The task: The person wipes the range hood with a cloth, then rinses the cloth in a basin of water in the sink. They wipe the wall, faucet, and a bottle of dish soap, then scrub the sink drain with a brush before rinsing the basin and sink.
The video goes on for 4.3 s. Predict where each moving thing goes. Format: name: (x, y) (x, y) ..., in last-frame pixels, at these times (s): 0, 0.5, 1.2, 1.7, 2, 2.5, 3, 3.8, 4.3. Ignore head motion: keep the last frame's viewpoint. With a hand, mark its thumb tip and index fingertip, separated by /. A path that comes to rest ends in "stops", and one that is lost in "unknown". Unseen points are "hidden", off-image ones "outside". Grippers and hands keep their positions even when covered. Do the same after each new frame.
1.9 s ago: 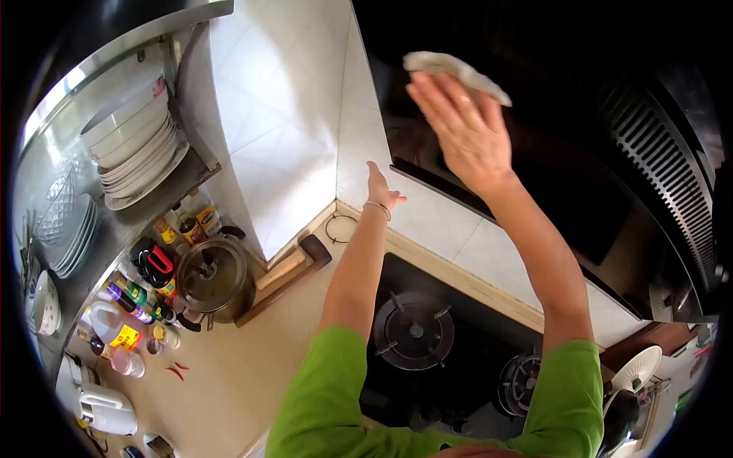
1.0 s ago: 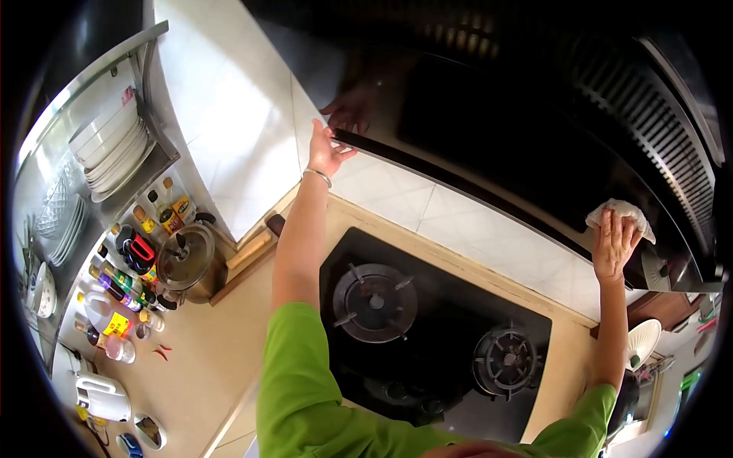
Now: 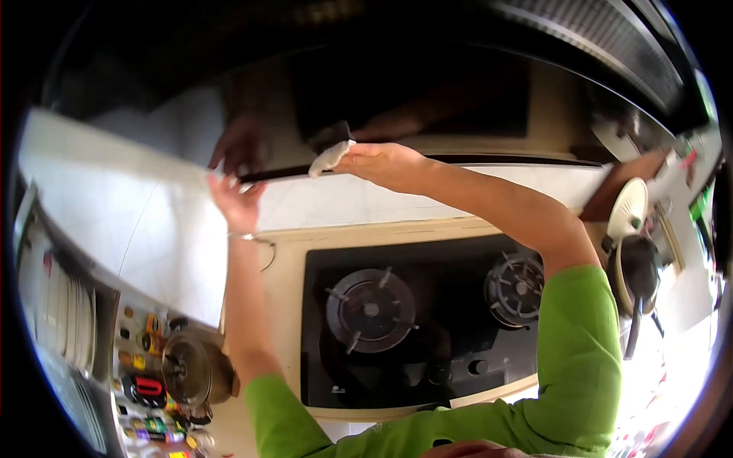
light grey cleaning cloth: (331, 158) (637, 148) (410, 122) (628, 146) (617, 161) (469, 151) (197, 136) (611, 158) (653, 145)
left hand: (208, 175)/(231, 163) (202, 165)/(222, 167) (211, 167)/(229, 164) (205, 168)/(224, 170) (207, 168)/(224, 165) (214, 163)/(232, 164) (223, 163)/(237, 154) (207, 166)/(214, 174) (202, 170)/(228, 168)
right hand: (368, 170)/(334, 162) (624, 151)/(632, 138) (386, 146)/(372, 126) (606, 145)/(629, 140) (616, 160)/(621, 163) (443, 146)/(478, 149) (217, 166)/(193, 144) (600, 159)/(609, 148) (646, 140)/(660, 141)

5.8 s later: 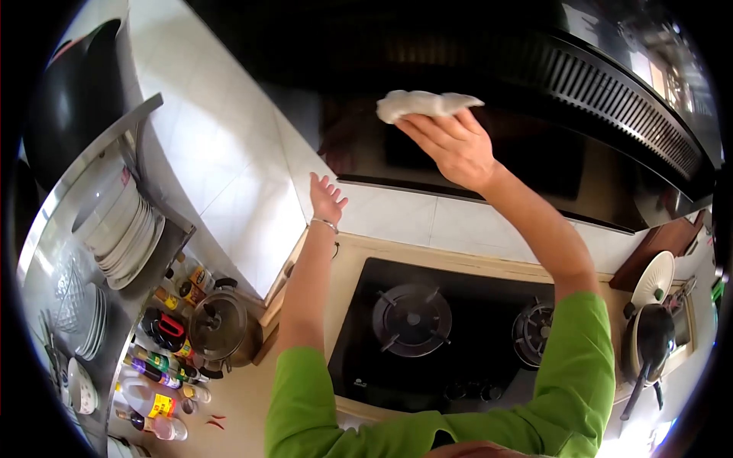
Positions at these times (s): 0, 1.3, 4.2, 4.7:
light grey cleaning cloth: (426, 106) (683, 102) hidden hidden
left hand: (311, 173)/(326, 178) (292, 187)/(304, 190) unknown
right hand: (433, 140)/(408, 119) (677, 141)/(676, 124) unknown

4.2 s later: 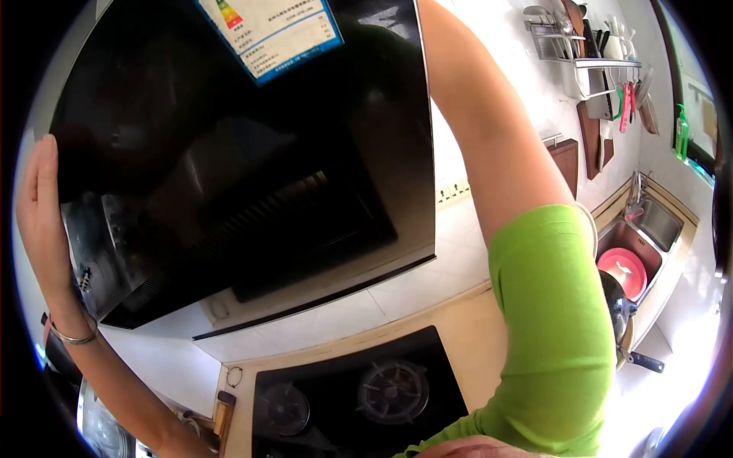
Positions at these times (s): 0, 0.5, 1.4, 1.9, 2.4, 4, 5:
light grey cleaning cloth: hidden hidden (359, 42) (422, 206) (527, 316) hidden (623, 265)
left hand: (52, 161)/(48, 140) (54, 147)/(58, 155) (45, 149)/(58, 164) (55, 133)/(63, 129) (104, 100)/(104, 74) (689, 245)/(689, 238) (626, 278)/(616, 275)
right hand: outside (352, 30)/(346, 34) (367, 45)/(353, 37) (424, 207)/(417, 205) (545, 310)/(528, 298) unknown

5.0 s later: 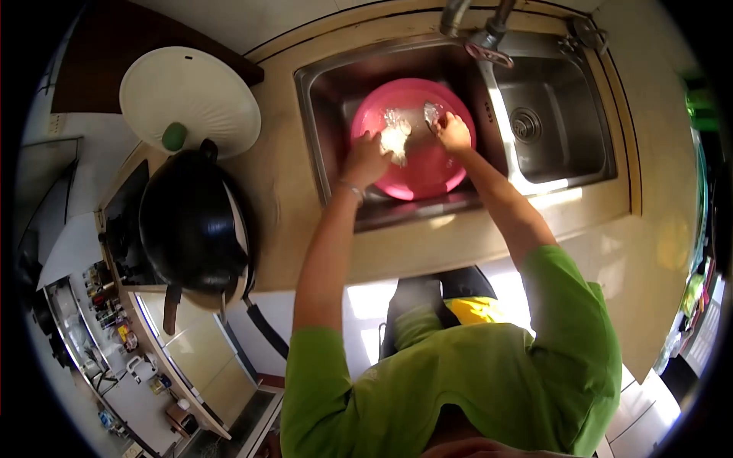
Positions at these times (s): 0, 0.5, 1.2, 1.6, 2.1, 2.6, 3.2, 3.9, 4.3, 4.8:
light grey cleaning cloth: (435, 117) (411, 130) (403, 136) (413, 148) (411, 143) (406, 145) (411, 118) (410, 151) (404, 133) (409, 107)
left hand: (390, 154)/(377, 134) (404, 140)/(392, 124) (406, 134)/(402, 125) (391, 127)/(379, 130) (409, 161)/(395, 156) (387, 136)/(375, 134) (400, 118)/(415, 118) (376, 125)/(414, 119) (377, 121)/(404, 113) (394, 103)/(406, 99)
right hand: (432, 123)/(445, 117) (422, 134)/(421, 120) (409, 132)/(405, 119) (412, 138)/(411, 126) (418, 138)/(413, 131) (422, 157)/(422, 155) (423, 89)/(407, 95) (402, 169)/(397, 155) (386, 129)/(393, 131) (422, 87)/(402, 91)

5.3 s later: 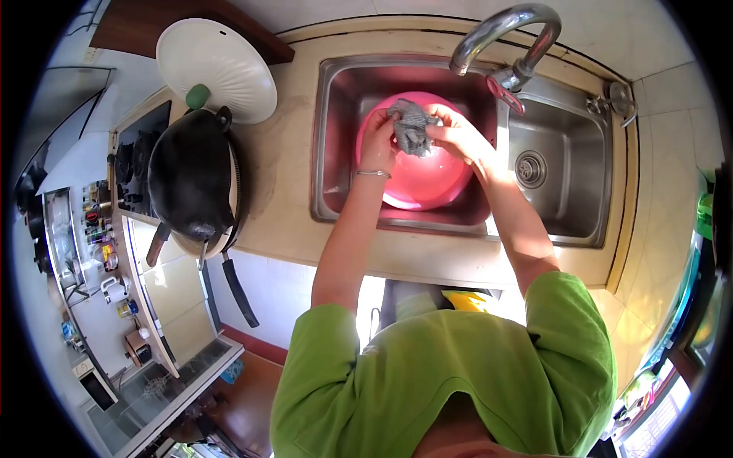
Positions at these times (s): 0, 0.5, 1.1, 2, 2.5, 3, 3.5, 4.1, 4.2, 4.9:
light grey cleaning cloth: (412, 127) (391, 112) (389, 120) (385, 150) (348, 61) outside outside outside outside outside
left hand: (397, 114)/(399, 110) (343, 95)/(346, 87) (339, 95)/(347, 85) (376, 143)/(385, 116) (315, 129)/(308, 109) (308, 147)/(305, 131) (319, 145)/(332, 133) (323, 142)/(331, 128) (321, 141)/(328, 129) (332, 138)/(333, 126)
right hand: (426, 130)/(420, 116) (440, 127)/(438, 119) (450, 131)/(436, 103) (408, 125)/(416, 109) (369, 50)/(371, 38) (255, 6)/outside outside outside outside outside

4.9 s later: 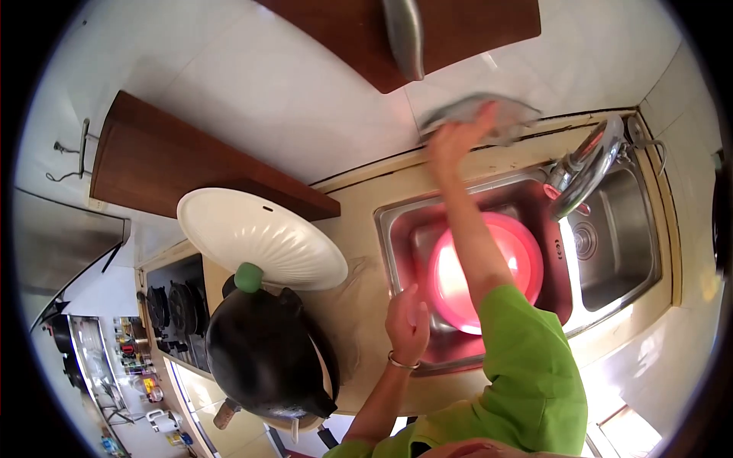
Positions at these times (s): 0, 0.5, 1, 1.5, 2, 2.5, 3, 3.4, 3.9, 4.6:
light grey cleaning cloth: (479, 118) (532, 113) (492, 97) (460, 103) (503, 90) (392, 158) (401, 161) (517, 134) (484, 137) (420, 172)
left hand: (421, 303)/(417, 289) (410, 299)/(399, 281) (409, 308)/(387, 289) (408, 307)/(381, 288) stops
right hand: (450, 117)/(481, 101) (510, 98)/(542, 96) (461, 89)/(503, 80) (420, 110)/(452, 88) (468, 91)/(499, 72) (391, 175)/(383, 162) (393, 182)/(381, 169) (496, 138)/(505, 124) (474, 140)/(478, 136) (395, 187)/(399, 185)

